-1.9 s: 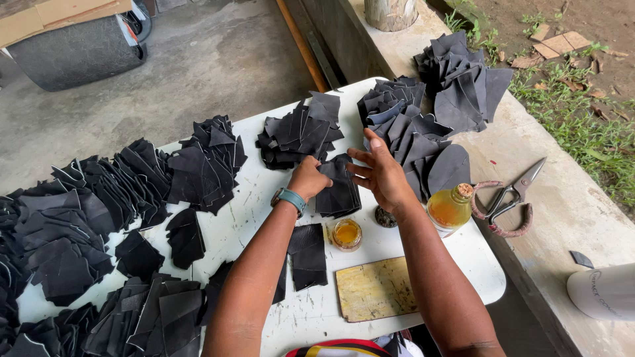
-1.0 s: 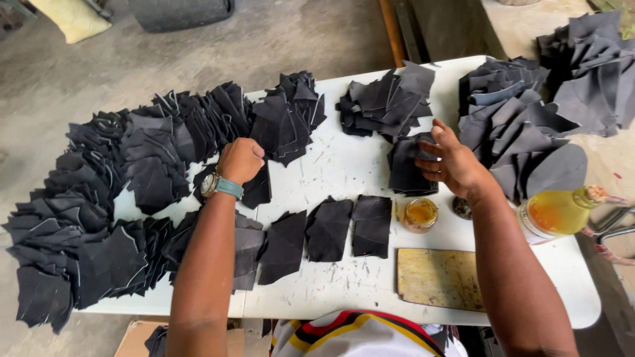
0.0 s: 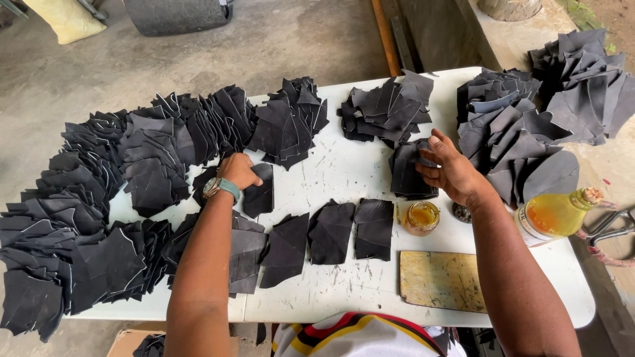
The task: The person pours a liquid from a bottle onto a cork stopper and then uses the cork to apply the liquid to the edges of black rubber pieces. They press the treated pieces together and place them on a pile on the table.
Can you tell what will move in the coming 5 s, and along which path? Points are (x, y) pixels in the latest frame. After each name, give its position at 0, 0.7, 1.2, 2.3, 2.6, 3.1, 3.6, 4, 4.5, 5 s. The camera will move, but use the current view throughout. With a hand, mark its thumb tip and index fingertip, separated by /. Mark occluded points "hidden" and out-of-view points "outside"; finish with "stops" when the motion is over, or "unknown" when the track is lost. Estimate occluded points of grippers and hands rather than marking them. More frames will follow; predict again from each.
black rubber piece: (258, 190) (257, 189) (346, 163) (412, 164) (407, 166) stops
paired black rubber pieces: (247, 256) (247, 256) (247, 256) (247, 256) (247, 256) (247, 256) (247, 256) (240, 244) (240, 253) (326, 239)
left hand: (259, 184)/(249, 166) (256, 183)/(245, 157) (342, 155)/(345, 138) (408, 152)/(405, 108) (358, 158)/(354, 156) (337, 291)/(326, 279) (246, 264)/(219, 235) (250, 271)/(230, 252) (239, 254)/(226, 234) (321, 243)/(309, 227)
right hand: (434, 138)/(434, 133) (431, 137)/(433, 131) (449, 130)/(450, 120) (439, 127)/(441, 120) (470, 134)/(467, 114) (402, 229)/(406, 191) (364, 265)/(362, 227) (344, 269)/(341, 229) (342, 263)/(342, 222) (348, 253)/(370, 202)

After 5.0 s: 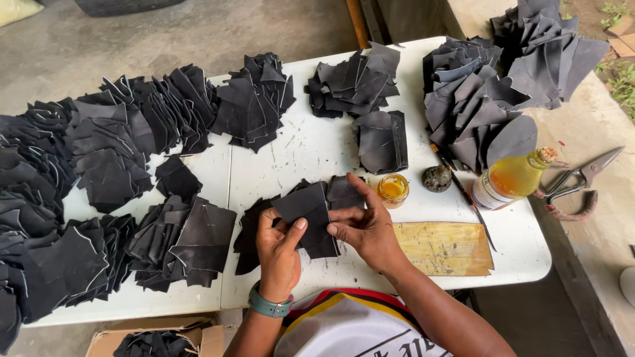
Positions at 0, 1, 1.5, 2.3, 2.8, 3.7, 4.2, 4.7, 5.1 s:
paired black rubber pieces: (308, 217) (349, 258) (333, 235) (356, 258) (347, 228) (350, 219) (347, 227) stops
left hand: (303, 221)/(289, 206) (334, 252)/(334, 253) (348, 239)/(350, 224) (337, 256)/(340, 254) (363, 230)/(363, 209) (342, 233)/(346, 195) (337, 232)/(343, 198) (336, 235)/(343, 202) (332, 230)/(337, 198)
right hand: (331, 229)/(350, 177) (393, 205)/(391, 196) (415, 212)/(406, 182) (419, 217)/(407, 193) (386, 230)/(403, 175) (403, 235)/(391, 196) (379, 234)/(371, 190) (379, 233)/(374, 197) (374, 253)/(366, 217)

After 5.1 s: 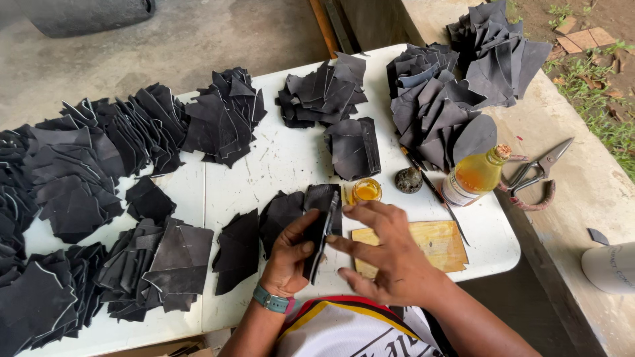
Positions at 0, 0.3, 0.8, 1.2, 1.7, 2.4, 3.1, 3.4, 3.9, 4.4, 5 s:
paired black rubber pieces: (319, 238) (307, 230) (320, 227) (329, 225) (325, 230) (324, 224) (326, 225) (324, 224) (315, 220) (318, 215) (314, 212)
left hand: (309, 245)/(313, 212) (301, 241)/(302, 207) (314, 237)/(314, 205) (325, 237)/(326, 205) (319, 237)/(321, 206) (321, 233)/(321, 203) (324, 236)/(322, 206) (322, 236)/(321, 207) (314, 234)/(312, 208) (315, 236)/(313, 204) (313, 232)/(312, 202)
right hand: (349, 266)/(339, 231) (371, 216)/(366, 195) (396, 231)/(386, 211) (368, 252)/(356, 202) (366, 254)/(354, 214) (357, 269)/(343, 225) (348, 266)/(344, 230) (348, 272)/(341, 240) (382, 208)/(371, 192) (365, 279)/(346, 221) (352, 295)/(333, 261)

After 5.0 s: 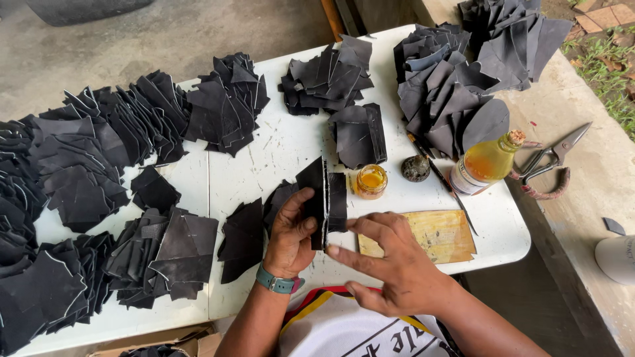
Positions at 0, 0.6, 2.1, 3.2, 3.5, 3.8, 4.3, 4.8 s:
paired black rubber pieces: (315, 202) (317, 207) (311, 206) (322, 223) (323, 222) (324, 226) (324, 235) (323, 225)
left hand: (314, 222)/(312, 193) (315, 225)/(313, 197) (311, 224)/(305, 195) (314, 239)/(314, 206) (315, 236)/(316, 206) (315, 237)/(318, 212) (313, 242)/(319, 213) (314, 236)/(314, 207)
right hand: (352, 285)/(332, 252) (346, 249)/(336, 215) (344, 262)/(334, 217) (351, 245)/(342, 203) (346, 277)/(337, 237) (351, 251)/(343, 209) (363, 219)/(352, 174) (344, 255)/(332, 221)

